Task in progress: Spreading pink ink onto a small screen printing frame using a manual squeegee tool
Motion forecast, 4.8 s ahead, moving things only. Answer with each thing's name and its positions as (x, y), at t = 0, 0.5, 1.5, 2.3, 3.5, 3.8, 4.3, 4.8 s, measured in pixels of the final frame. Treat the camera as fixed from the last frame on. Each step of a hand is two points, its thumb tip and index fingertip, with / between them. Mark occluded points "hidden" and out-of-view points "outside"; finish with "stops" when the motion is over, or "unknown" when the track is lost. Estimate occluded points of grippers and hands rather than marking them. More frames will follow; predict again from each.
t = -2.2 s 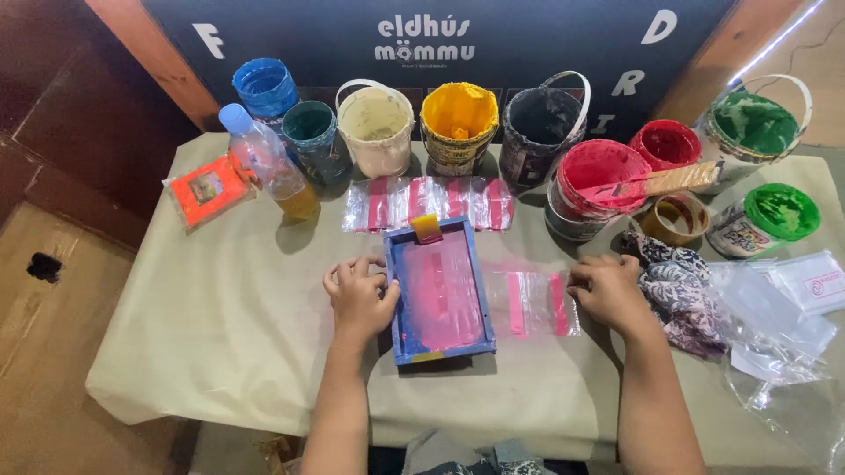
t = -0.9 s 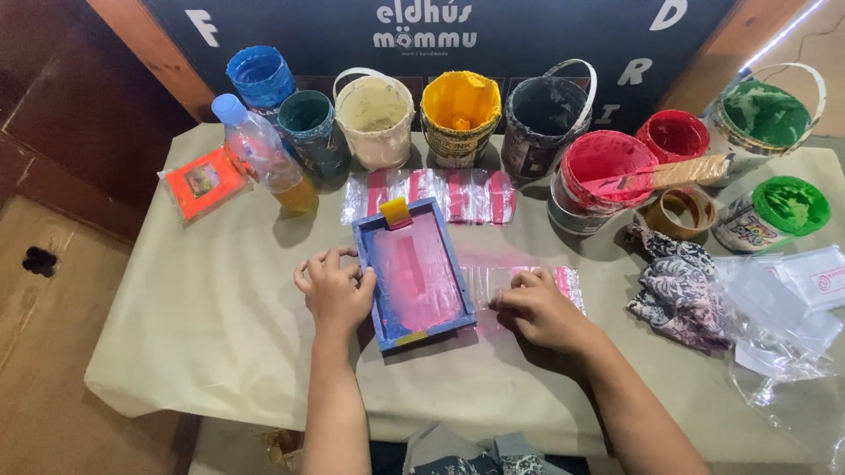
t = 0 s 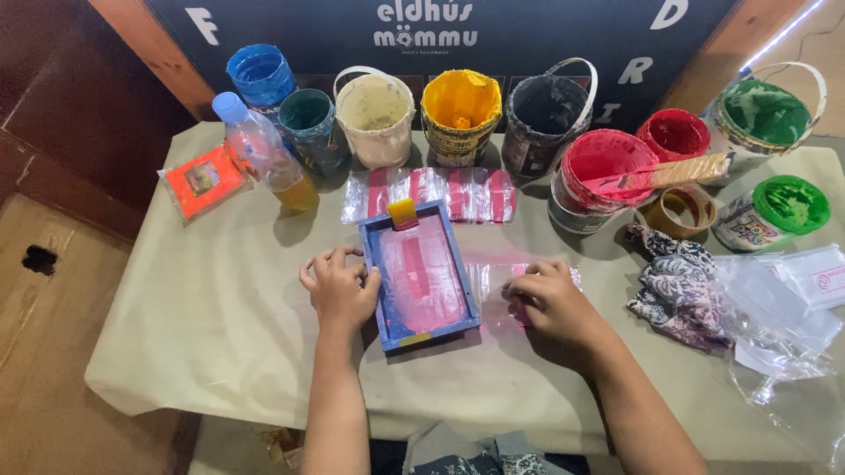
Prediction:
blue screen printing frame: (419, 277) (468, 300) stops
small yellow squeegee: (403, 212) (403, 212) (403, 212) (403, 212) (422, 266) (428, 266) (420, 360) (436, 271)
left hand: (375, 269)/(368, 283) (424, 287)/(413, 294) (433, 285)/(421, 295) (402, 283)/(395, 266) (441, 292)/(435, 254) stops
right hand: (518, 302)/(511, 306) (535, 289)/(518, 280) (529, 287)/(512, 280) (542, 286)/(538, 275) (500, 240)/(488, 225) (475, 250)/(471, 245) (496, 344)/(478, 323) (489, 252)/(479, 245)

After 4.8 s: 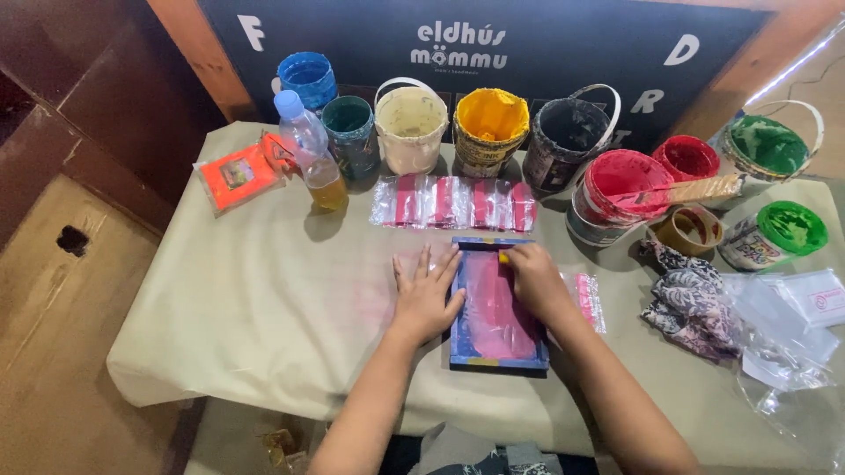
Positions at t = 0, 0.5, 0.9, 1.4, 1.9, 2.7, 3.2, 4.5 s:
small yellow squeegee: (504, 257) (501, 340) (500, 270) (481, 319) (503, 274) (499, 354) (507, 262) (509, 301)
right hand: (511, 262)/(501, 254) (515, 345)/(499, 332) (514, 279)/(496, 266) (484, 326)/(473, 311) (516, 284)/(503, 275) (517, 359)/(498, 344) (514, 264)/(505, 261) (506, 308)/(495, 303)

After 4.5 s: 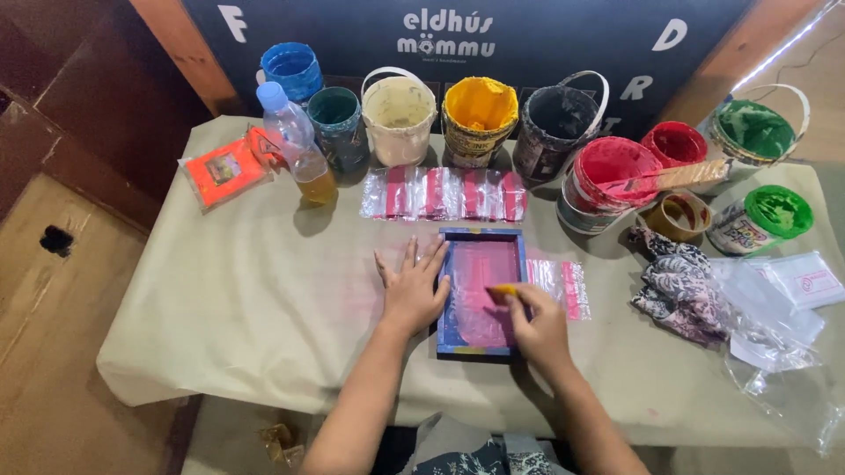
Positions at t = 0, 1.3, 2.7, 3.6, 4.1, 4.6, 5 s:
small yellow squeegee: (503, 290) (488, 273) (490, 304) (480, 329) (493, 254) (494, 315) (481, 263)
right hand: (500, 298)/(489, 293) (499, 282)/(486, 272) (502, 311)/(488, 304) (498, 335)/(477, 324) (497, 256)/(489, 253) (511, 324)/(494, 315) (489, 268)/(477, 262)

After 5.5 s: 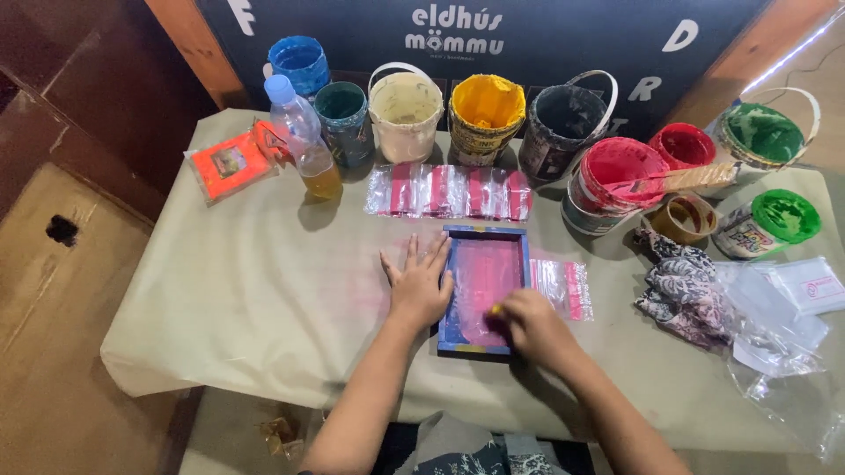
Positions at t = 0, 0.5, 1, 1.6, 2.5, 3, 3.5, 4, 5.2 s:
small yellow squeegee: (496, 310) (504, 281) (494, 320) (494, 282) (502, 260) (500, 322) (490, 265) (492, 311) (498, 260)
right hand: (509, 320)/(498, 315) (513, 286)/(503, 279) (497, 330)/(494, 323) (489, 288)/(486, 286) (511, 266)/(501, 255) (514, 329)/(498, 317) (498, 268)/(488, 264) (506, 321)/(490, 311) (504, 264)/(493, 259)

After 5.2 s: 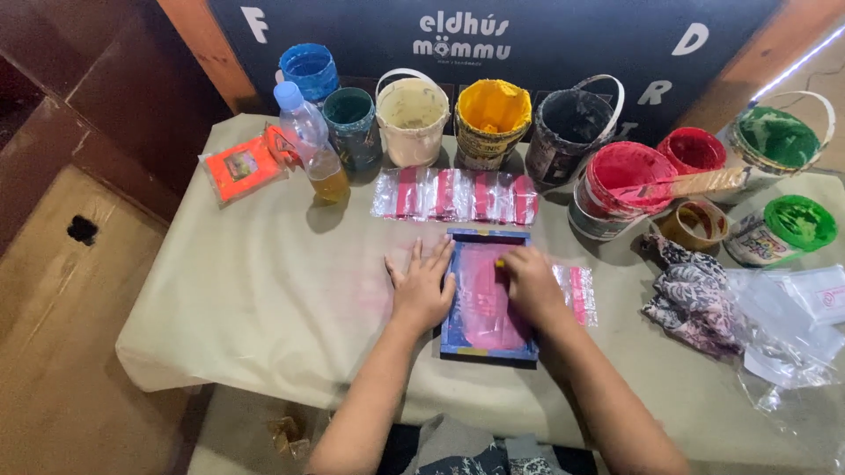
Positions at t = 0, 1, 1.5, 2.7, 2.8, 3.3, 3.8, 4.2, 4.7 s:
small yellow squeegee: (500, 264) (507, 258) (505, 327) (504, 251) (501, 272) (506, 287) (495, 312) (499, 268) (493, 325)
right hand: (506, 267)/(496, 262) (517, 262)/(506, 255) (518, 338)/(508, 332) (512, 258)/(504, 252) (513, 283)/(500, 269) (517, 296)/(508, 290) (506, 323)/(494, 308) (510, 278)/(500, 269) (502, 336)/(494, 317)

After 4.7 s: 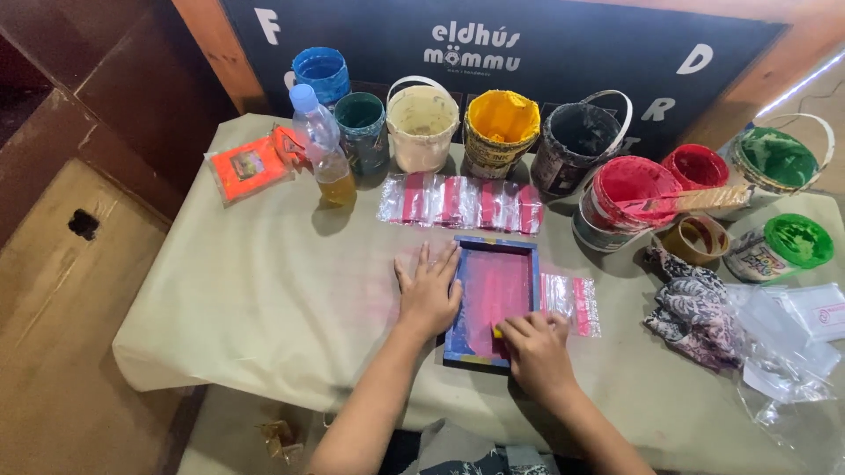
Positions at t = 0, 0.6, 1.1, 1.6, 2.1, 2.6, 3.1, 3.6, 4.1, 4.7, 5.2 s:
small yellow squeegee: (498, 332) (481, 255) (481, 333) (470, 280) (480, 349) (483, 287) (496, 311) (494, 327) (513, 260) (508, 353) (512, 250)
right hand: (507, 344)/(499, 325) (489, 267)/(482, 252) (497, 344)/(483, 335) (479, 285)/(469, 279) (483, 355)/(474, 343) (494, 294)/(482, 286) (507, 319)/(499, 316) (506, 336)/(492, 323) (525, 266)/(512, 258) (520, 360)/(507, 349) (521, 257)/(514, 252)

